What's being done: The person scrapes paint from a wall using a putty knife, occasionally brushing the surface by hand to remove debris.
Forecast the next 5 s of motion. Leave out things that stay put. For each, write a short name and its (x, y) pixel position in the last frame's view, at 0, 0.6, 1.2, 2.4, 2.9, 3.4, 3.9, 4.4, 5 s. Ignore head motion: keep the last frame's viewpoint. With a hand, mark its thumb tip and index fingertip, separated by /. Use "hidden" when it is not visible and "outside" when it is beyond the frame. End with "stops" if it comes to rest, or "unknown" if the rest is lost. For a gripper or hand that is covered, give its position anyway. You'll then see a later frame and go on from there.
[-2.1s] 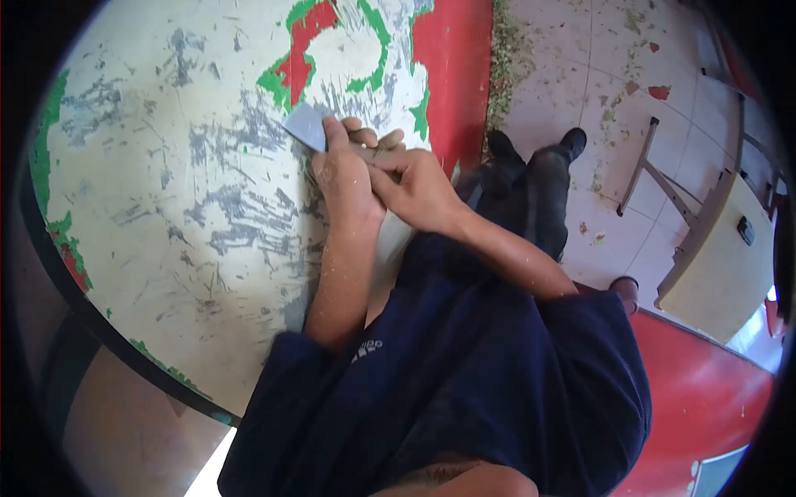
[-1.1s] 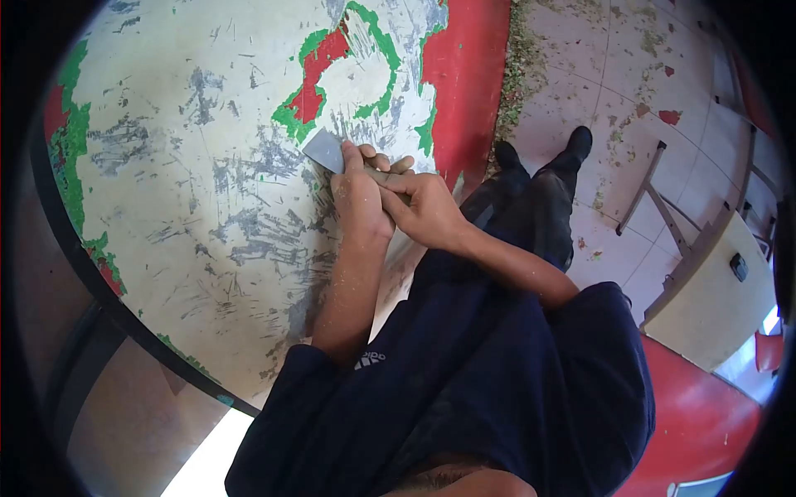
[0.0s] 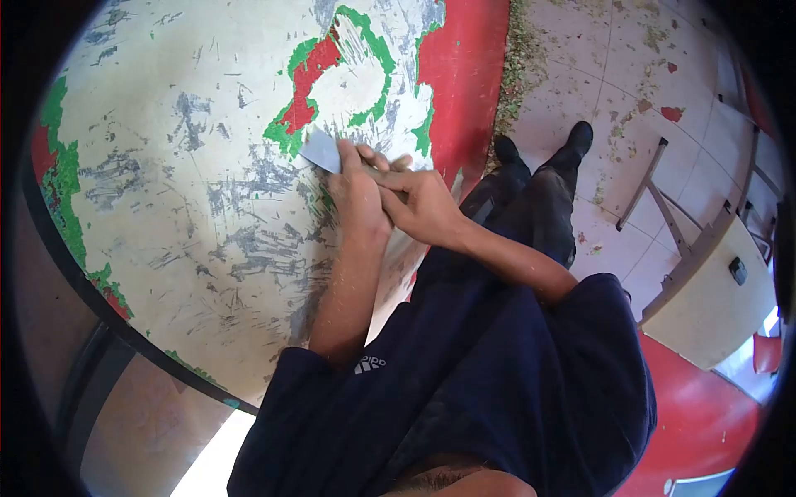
metal putty knife: (359, 169) (358, 148) (358, 132) (356, 130) (362, 134) (361, 177) (354, 193) (336, 165) (351, 170)
left hand: (343, 142)/(365, 154) (346, 126)/(367, 138) (343, 106)/(363, 114) (340, 109)/(364, 124) (343, 106)/(368, 122) (335, 148)/(364, 161) (332, 167)/(360, 183) (317, 152)/(344, 170) (321, 149)/(356, 151)
right hand: (383, 191)/(368, 180) (383, 179)/(375, 174) (383, 159)/(376, 160) (388, 168)/(379, 163) (389, 160)/(369, 141) (388, 194)/(365, 175) (384, 216)/(359, 196) (366, 191)/(344, 169) (380, 200)/(364, 169)

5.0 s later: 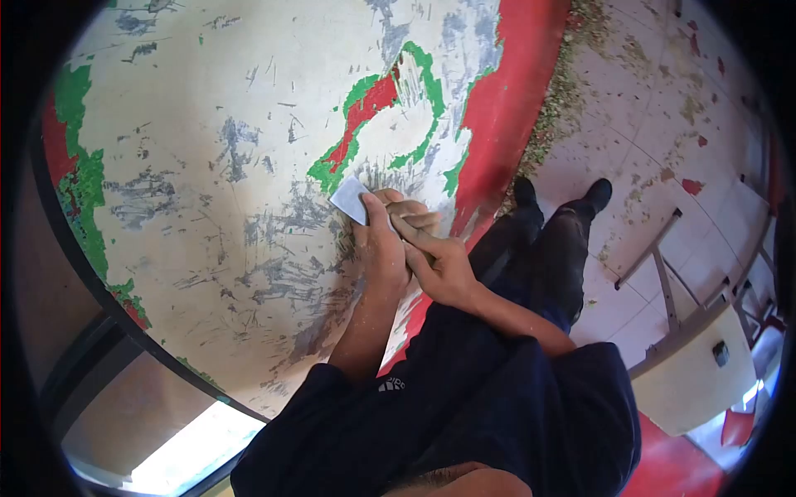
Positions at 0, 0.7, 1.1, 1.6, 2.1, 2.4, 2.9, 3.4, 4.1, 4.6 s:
metal putty knife: (386, 219) (390, 222) (394, 196) (390, 186) (404, 204) (408, 196) (394, 204) (389, 212) (386, 223) (389, 235)
left hand: (361, 193)/(394, 200) (371, 192)/(396, 210) (375, 170)/(403, 188) (367, 155)/(396, 176) (383, 169)/(410, 193) (385, 165)/(413, 188) (368, 171)/(401, 195) (361, 191)/(399, 208) (358, 198)/(395, 218) (363, 209)/(397, 230)
right hand: (407, 252)/(398, 219) (412, 244)/(400, 225) (414, 227)/(403, 198) (413, 215)/(401, 191) (426, 222)/(414, 197) (428, 218)/(416, 194) (416, 223)/(406, 205) (417, 240)/(405, 223) (411, 238)/(397, 222) (410, 251)/(399, 234)

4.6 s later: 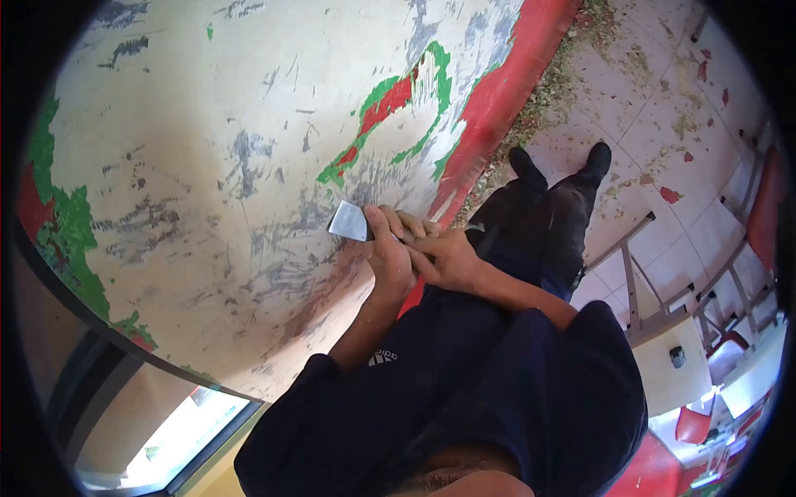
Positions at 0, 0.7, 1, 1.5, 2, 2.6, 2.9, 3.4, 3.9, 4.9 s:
metal putty knife: (388, 235) (382, 196) (381, 196) (396, 194) (402, 203) (407, 197) (412, 190) (422, 181) (425, 174) (741, 282)
left hand: (365, 209)/(396, 230) (352, 163)/(393, 192) (351, 165)/(394, 192) (374, 163)/(409, 188) (378, 168)/(413, 192) (386, 159)/(416, 189) (395, 157)/(425, 188) (403, 144)/(433, 177) (411, 159)/(432, 168) (459, 221)/(458, 208)
right hand: (407, 250)/(397, 234) (405, 230)/(391, 208) (407, 233)/(395, 215) (425, 223)/(414, 207) (425, 222)/(413, 202) (429, 215)/(415, 193) (433, 213)/(419, 186) (441, 205)/(432, 178) (445, 198)/(439, 173) (735, 322)/(761, 247)

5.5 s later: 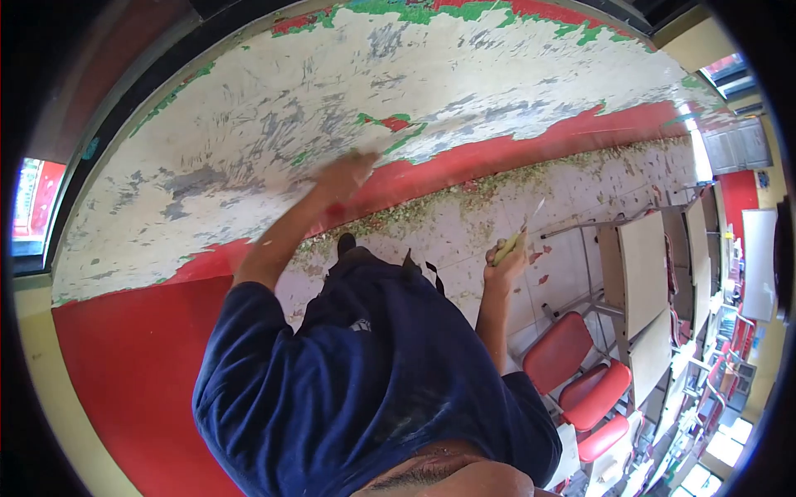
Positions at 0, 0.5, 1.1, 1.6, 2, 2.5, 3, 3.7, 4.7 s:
metal putty knife: (517, 237) (523, 291) (521, 264) (493, 245) (497, 250) (385, 253) (295, 211) (287, 202) (289, 193)
left hand: (363, 173)/(370, 167) (379, 163)/(386, 151) (310, 199)/(306, 183) (322, 267)/(324, 262) (342, 181)/(349, 171) (297, 202)/(296, 198) (286, 185)/(307, 188) (294, 182)/(298, 194) (301, 175)/(298, 195)
right hand: (526, 234)/(515, 239) (531, 292)/(524, 288) (526, 263)/(517, 265) (498, 242)/(490, 245) (502, 247)/(492, 249) (394, 247)/(382, 247) (287, 227)/(304, 210) (281, 218)/(287, 207) (282, 213)/(280, 206)

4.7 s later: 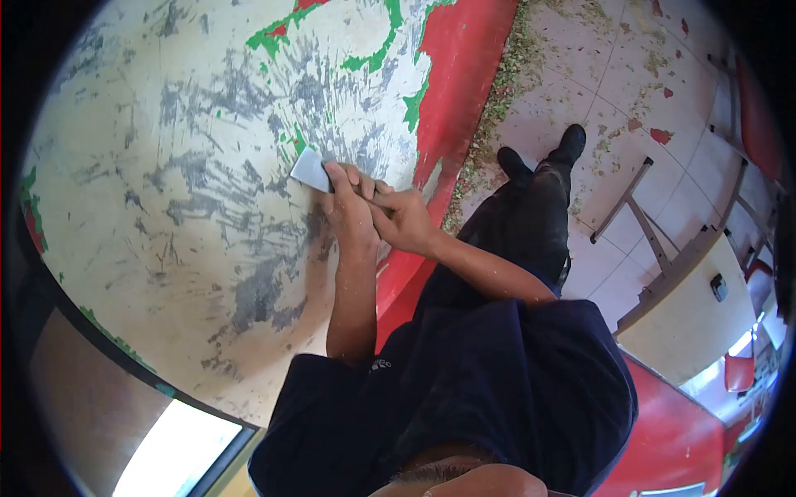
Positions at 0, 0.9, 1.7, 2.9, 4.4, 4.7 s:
metal putty knife: (348, 189) (354, 194) (349, 193) (357, 203) (347, 191) (342, 178)
left hand: (328, 164)/(355, 183) (340, 164)/(360, 186) (338, 166)/(358, 188) (340, 178)/(356, 199) (329, 162)/(352, 184) (324, 149)/(348, 173)
right hand: (372, 211)/(364, 205) (376, 211)/(371, 206) (374, 214)/(365, 207) (375, 223)/(363, 201) (370, 213)/(353, 194) (364, 202)/(348, 179)

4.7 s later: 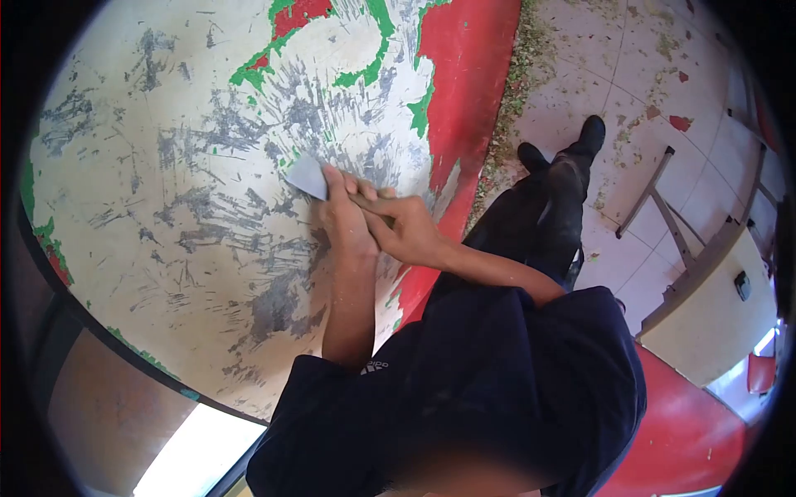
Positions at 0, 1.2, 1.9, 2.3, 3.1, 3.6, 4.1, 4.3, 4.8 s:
metal putty knife: (345, 195) (341, 184) (353, 215) (342, 205) (350, 215) (354, 216) (343, 201) (350, 219) (350, 220)
left hand: (325, 169)/(350, 190) (322, 156)/(344, 179) (332, 187)/(355, 206) (324, 178)/(347, 199) (332, 186)/(356, 206) (334, 186)/(355, 208) (327, 172)/(349, 196) (332, 190)/(356, 213) (332, 192)/(356, 212)
right hand: (369, 217)/(352, 196) (372, 212)/(352, 189) (374, 234)/(356, 214) (363, 227)/(348, 206) (376, 234)/(355, 211) (376, 233)/(356, 213) (370, 225)/(351, 206) (374, 238)/(356, 223) (378, 241)/(359, 229)

